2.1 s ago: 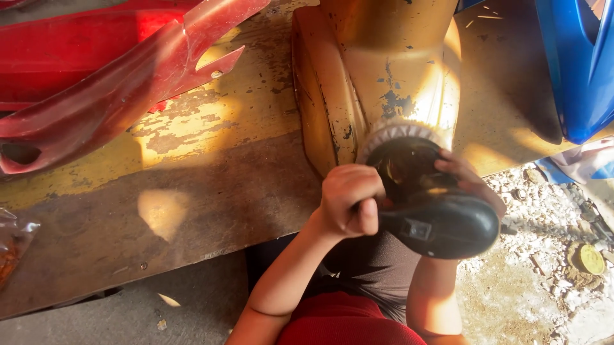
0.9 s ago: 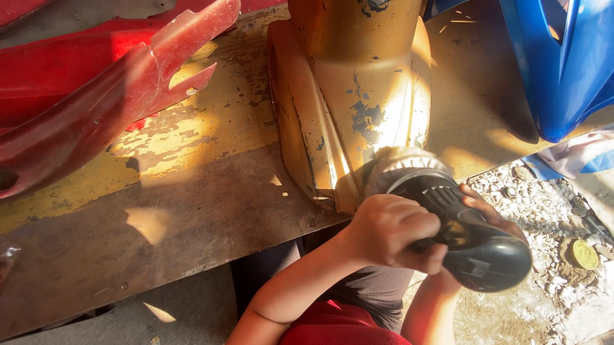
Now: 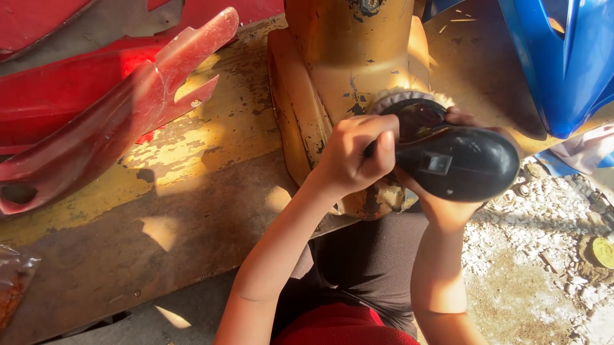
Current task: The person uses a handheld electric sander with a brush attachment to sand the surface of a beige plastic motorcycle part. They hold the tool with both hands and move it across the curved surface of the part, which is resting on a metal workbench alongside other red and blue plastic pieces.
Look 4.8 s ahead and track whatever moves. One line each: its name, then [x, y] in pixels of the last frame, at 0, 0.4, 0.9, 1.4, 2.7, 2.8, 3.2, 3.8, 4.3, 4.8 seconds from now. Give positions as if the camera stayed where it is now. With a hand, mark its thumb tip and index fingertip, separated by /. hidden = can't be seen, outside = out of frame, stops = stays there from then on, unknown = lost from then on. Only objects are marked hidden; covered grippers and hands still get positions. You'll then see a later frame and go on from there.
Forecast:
black electric sander with brush pad: [441, 149] [428, 132] [438, 118] [425, 103] [335, 86] [332, 85] [292, 80] [351, 74] [394, 68] [465, 63]
left hand: [402, 134]/[389, 147] [381, 116]/[375, 130] [387, 103]/[377, 122] [379, 85]/[371, 104] [264, 79]/[292, 76] [262, 85]/[287, 77] [217, 85]/[254, 77] [274, 83]/[293, 87] [317, 70]/[334, 71] [422, 31]/[412, 49]
right hand: [408, 173]/[486, 133] [394, 149]/[481, 116] [400, 136]/[477, 100] [391, 127]/[458, 76] [307, 115]/[332, 60] [306, 115]/[321, 64] [274, 113]/[283, 34] [329, 95]/[371, 51] [355, 103]/[425, 42] [414, 74]/[487, 34]

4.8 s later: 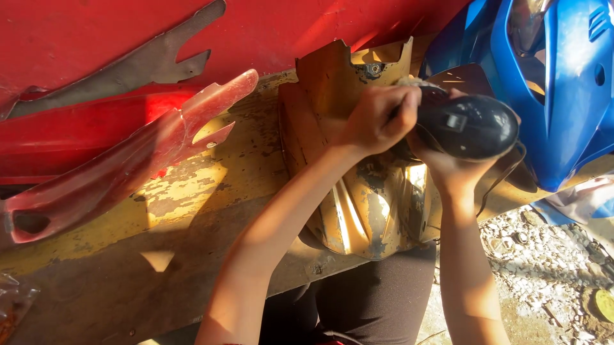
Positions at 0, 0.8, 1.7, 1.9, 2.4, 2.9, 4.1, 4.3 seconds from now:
black electric sander with brush pad: [456, 123] [476, 111] [509, 152] [504, 142] [518, 169] [524, 203] [470, 227] [440, 236]
left hand: [418, 97]/[410, 109] [449, 75]/[435, 98] [488, 107]/[467, 130] [480, 103]/[462, 126] [497, 134]/[475, 149] [508, 167]/[487, 177] [447, 214]/[436, 216] [408, 222]/[400, 227]
right hand: [413, 128]/[473, 100] [440, 119]/[479, 96] [464, 153]/[508, 134] [462, 148]/[507, 129] [472, 171]/[515, 153] [474, 194]/[521, 178] [435, 222]/[481, 210] [404, 244]/[476, 226]

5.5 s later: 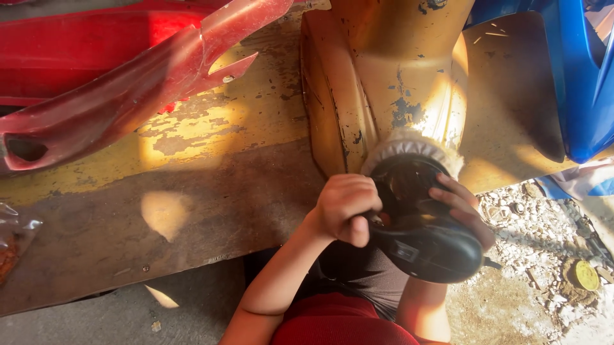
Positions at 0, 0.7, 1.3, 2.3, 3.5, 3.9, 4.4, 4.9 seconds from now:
black electric sander with brush pad: [418, 209] [563, 252] [540, 229] [550, 46] [443, 62] [401, 57] [385, 54] [354, 48]
beige plastic motorcycle fender: [386, 81] [383, 92] [363, 103] [343, 61] stops
left hand: [372, 215]/[369, 209] [419, 195]/[448, 172] [318, 210]/[344, 205] [542, 19]/[521, 5] [388, 46]/[372, 59] [327, 44]/[329, 60] [317, 14]/[351, 36] [287, 9]/[322, 29]
right hand: [435, 214]/[456, 211] [555, 241]/outside [532, 225]/[606, 236] [480, 40]/[575, 27] [390, 72]/[487, 48] [360, 86]/[436, 28] [353, 75]/[403, 22] [322, 66]/[366, 13]

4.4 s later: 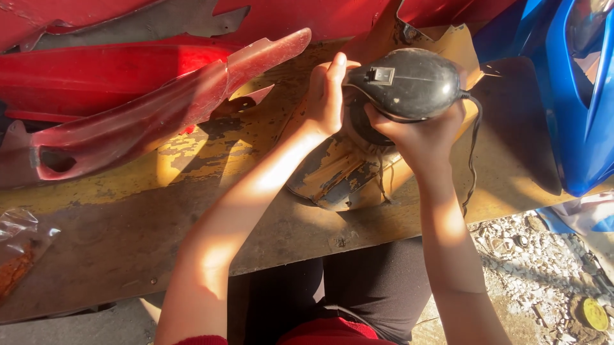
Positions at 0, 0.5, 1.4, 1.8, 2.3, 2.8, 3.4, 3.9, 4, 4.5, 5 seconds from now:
black electric sander with brush pad: [398, 93] [372, 86] [335, 65] [307, 67] [336, 91] [338, 110] [312, 119] [275, 122] [296, 134] [273, 138] [289, 167]
left hand: [341, 57]/[366, 75] [314, 51]/[342, 67] [271, 46]/[305, 54] [247, 55]/[280, 58] [278, 77]/[296, 88] [280, 86]/[307, 96] [254, 102]/[282, 105] [220, 116]/[250, 116] [238, 123]/[265, 124] [211, 135]/[240, 131] [213, 166]/[247, 162]
right hand: [369, 108]/[416, 69] [343, 100]/[385, 60] [302, 89]/[326, 46] [282, 89]/[309, 47] [293, 107]/[318, 69] [296, 128]/[327, 92] [279, 145]/[311, 97] [262, 150]/[283, 95] [273, 162]/[300, 106] [263, 165]/[284, 111] [279, 182]/[296, 149]

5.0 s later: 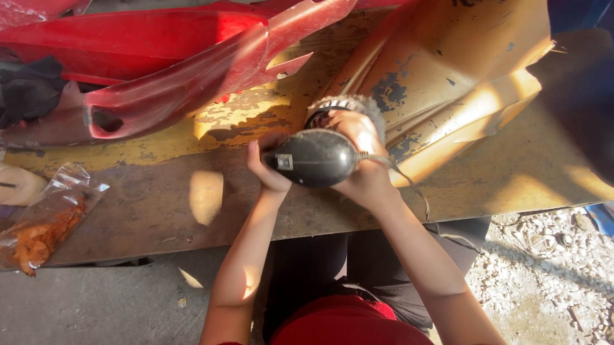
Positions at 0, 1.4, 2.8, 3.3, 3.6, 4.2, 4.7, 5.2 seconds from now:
black electric sander with brush pad: [324, 149] [481, 209] [476, 186] [497, 153] [514, 152] [569, 145] [575, 121] [542, 172]
left hand: [251, 143]/[282, 142] [488, 235]/[457, 222] [429, 180]/[420, 181] [455, 117]/[442, 132] [475, 108]/[461, 125] [570, 93]/[539, 118] [576, 69]/[544, 94] [555, 154]/[515, 162]
right hand: [314, 161]/[334, 128] [514, 222]/[524, 220] [474, 192]/[517, 188] [453, 163]/[544, 139] [469, 156]/[545, 138] [512, 134]/[569, 119] [518, 114]/[584, 100] [524, 172]/[576, 168]

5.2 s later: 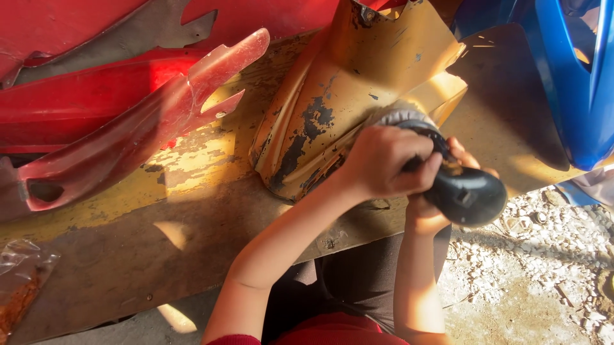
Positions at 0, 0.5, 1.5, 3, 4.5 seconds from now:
black electric sander with brush pad: [443, 172] [421, 200] [376, 210] [490, 228] [437, 167]
beige plastic motorcycle fender: [355, 99] [355, 99] [355, 99] [346, 104] [349, 119]
left hand: [439, 160]/[417, 168] [431, 227]/[404, 212] [364, 244]/[344, 232] [257, 185]/[271, 177] [425, 200]/[400, 185]
right hand: [433, 173]/[479, 161] [431, 220]/[467, 205] [393, 209]/[418, 211] [483, 243]/[546, 229] [450, 179]/[484, 180]

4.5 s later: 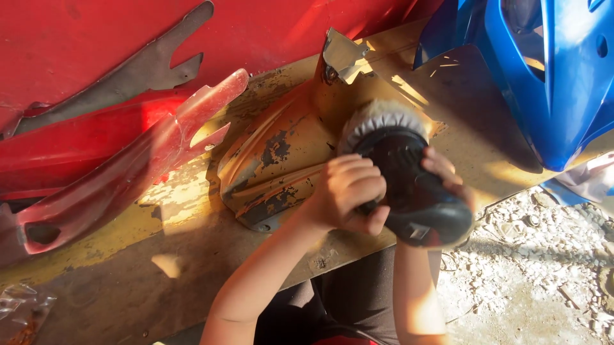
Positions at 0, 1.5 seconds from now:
black electric sander with brush pad: [405, 174] [488, 173]
left hand: [393, 205]/[371, 193] [488, 145]/[473, 150]
right hand: [421, 185]/[452, 183] [454, 164]/[503, 156]

